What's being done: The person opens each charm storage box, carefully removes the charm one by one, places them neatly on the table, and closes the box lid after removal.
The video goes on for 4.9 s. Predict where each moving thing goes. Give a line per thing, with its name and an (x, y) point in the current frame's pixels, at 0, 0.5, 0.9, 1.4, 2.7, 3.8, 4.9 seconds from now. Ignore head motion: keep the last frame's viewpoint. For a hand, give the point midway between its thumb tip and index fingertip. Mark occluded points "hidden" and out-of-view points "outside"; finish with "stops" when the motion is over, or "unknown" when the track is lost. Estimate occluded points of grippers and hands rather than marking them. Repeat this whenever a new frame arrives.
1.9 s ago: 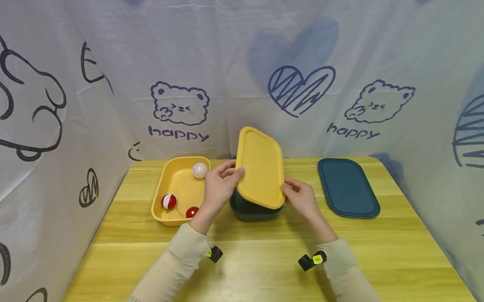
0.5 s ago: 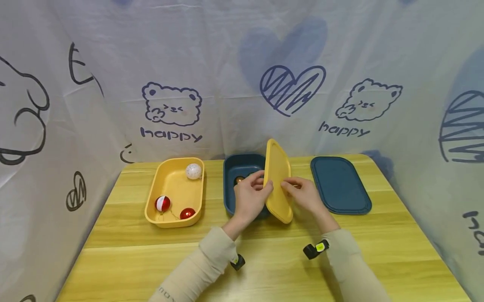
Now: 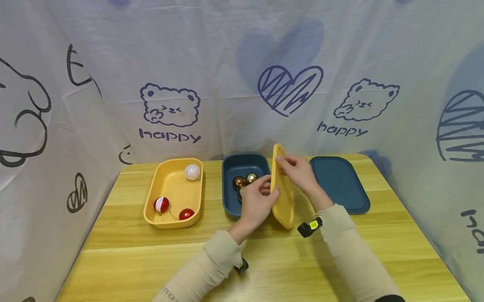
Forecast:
yellow plastic lid: (283, 186) (281, 184) (282, 184) (287, 185) (305, 192) (308, 203) (301, 213)
left hand: (273, 178) (274, 178) (276, 178) (286, 185) (282, 217) (280, 222) (271, 229)
right hand: (274, 158) (272, 158) (275, 157) (281, 157) (312, 167) (320, 181) (315, 194)

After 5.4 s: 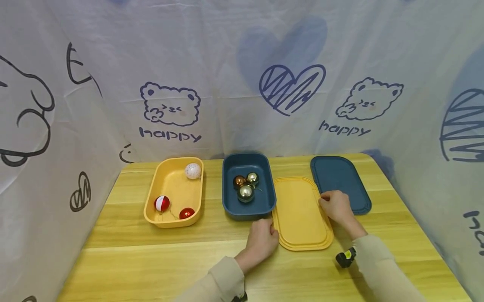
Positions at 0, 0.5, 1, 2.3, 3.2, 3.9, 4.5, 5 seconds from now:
yellow plastic lid: (302, 213) (300, 212) (299, 211) (299, 212) (298, 198) (296, 191) (297, 189) (297, 185)
left hand: (270, 228) (270, 225) (270, 224) (286, 233) (285, 222) (291, 210) (290, 221) (292, 215)
right hand: (314, 195) (314, 196) (313, 196) (302, 234) (301, 218) (300, 210) (301, 211) (300, 206)

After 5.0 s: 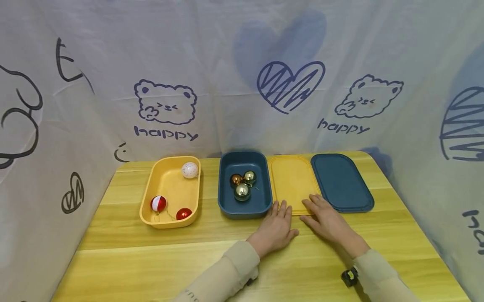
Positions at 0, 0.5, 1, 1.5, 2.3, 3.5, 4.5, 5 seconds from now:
left hand: (290, 214) (293, 219) (291, 223) (254, 191) (223, 179) (222, 179) unknown
right hand: (298, 205) (297, 204) (297, 205) (285, 191) (256, 179) (241, 188) (238, 187) (242, 190)

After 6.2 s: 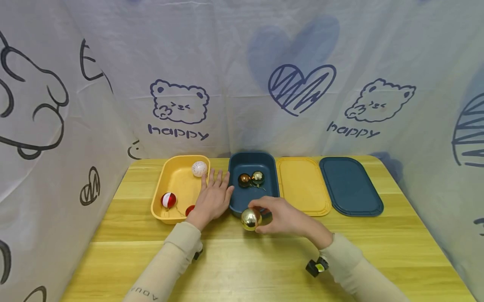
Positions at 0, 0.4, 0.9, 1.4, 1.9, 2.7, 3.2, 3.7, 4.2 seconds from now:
large gold ball ornament: (251, 219) (248, 232) (249, 238) (249, 240) (249, 240) (245, 236) stops
right hand: (249, 216) (248, 228) (248, 232) (248, 234) (248, 233) (251, 198) (247, 179) stops

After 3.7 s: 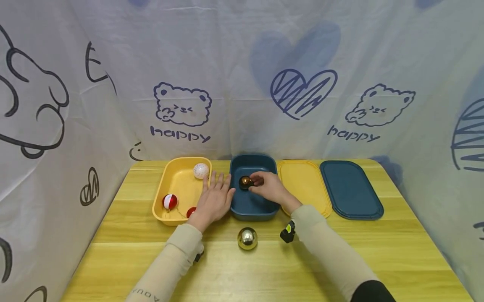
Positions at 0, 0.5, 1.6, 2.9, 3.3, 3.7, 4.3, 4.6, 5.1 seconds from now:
copper ball ornament: (245, 183) (245, 182) (244, 183) (252, 205) (259, 215) (267, 225) (272, 241) stops
right hand: (247, 181) (247, 181) (243, 181) (251, 202) (259, 212) (265, 221) (270, 235) stops

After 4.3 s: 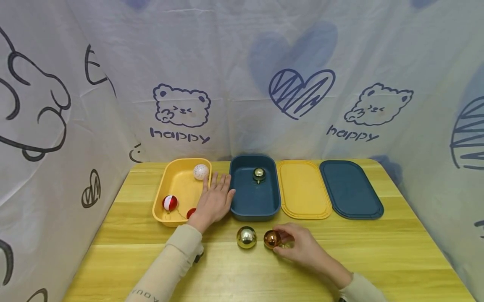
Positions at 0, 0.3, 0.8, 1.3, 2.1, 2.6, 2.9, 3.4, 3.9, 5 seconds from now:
copper ball ornament: (272, 240) (273, 242) (273, 243) (274, 244) (282, 253) stops
right hand: (270, 236) (270, 238) (270, 239) (270, 239) (274, 210) (265, 181) (260, 175) (257, 170) (256, 170) (252, 169)

